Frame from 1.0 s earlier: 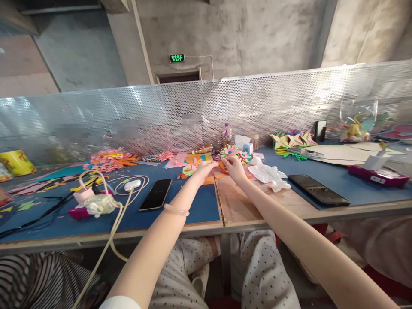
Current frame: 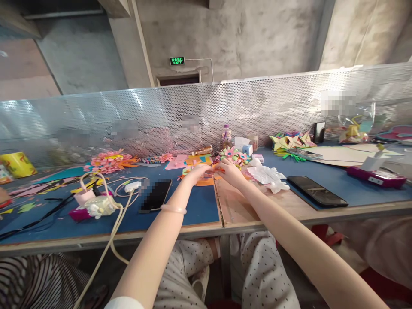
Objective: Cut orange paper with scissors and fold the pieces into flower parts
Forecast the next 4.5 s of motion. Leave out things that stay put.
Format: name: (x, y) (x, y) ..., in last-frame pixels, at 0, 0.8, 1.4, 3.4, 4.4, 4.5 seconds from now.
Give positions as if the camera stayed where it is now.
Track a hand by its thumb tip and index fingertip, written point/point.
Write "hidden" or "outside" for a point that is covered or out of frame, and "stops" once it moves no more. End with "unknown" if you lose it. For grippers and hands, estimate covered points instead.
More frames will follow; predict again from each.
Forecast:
small folded orange paper: (214, 171) (215, 172) (217, 171) (219, 169) (223, 171) (223, 171)
right hand: (216, 170)/(214, 169) (217, 167)/(216, 168) (218, 166)/(218, 167) (219, 166)/(217, 167) stops

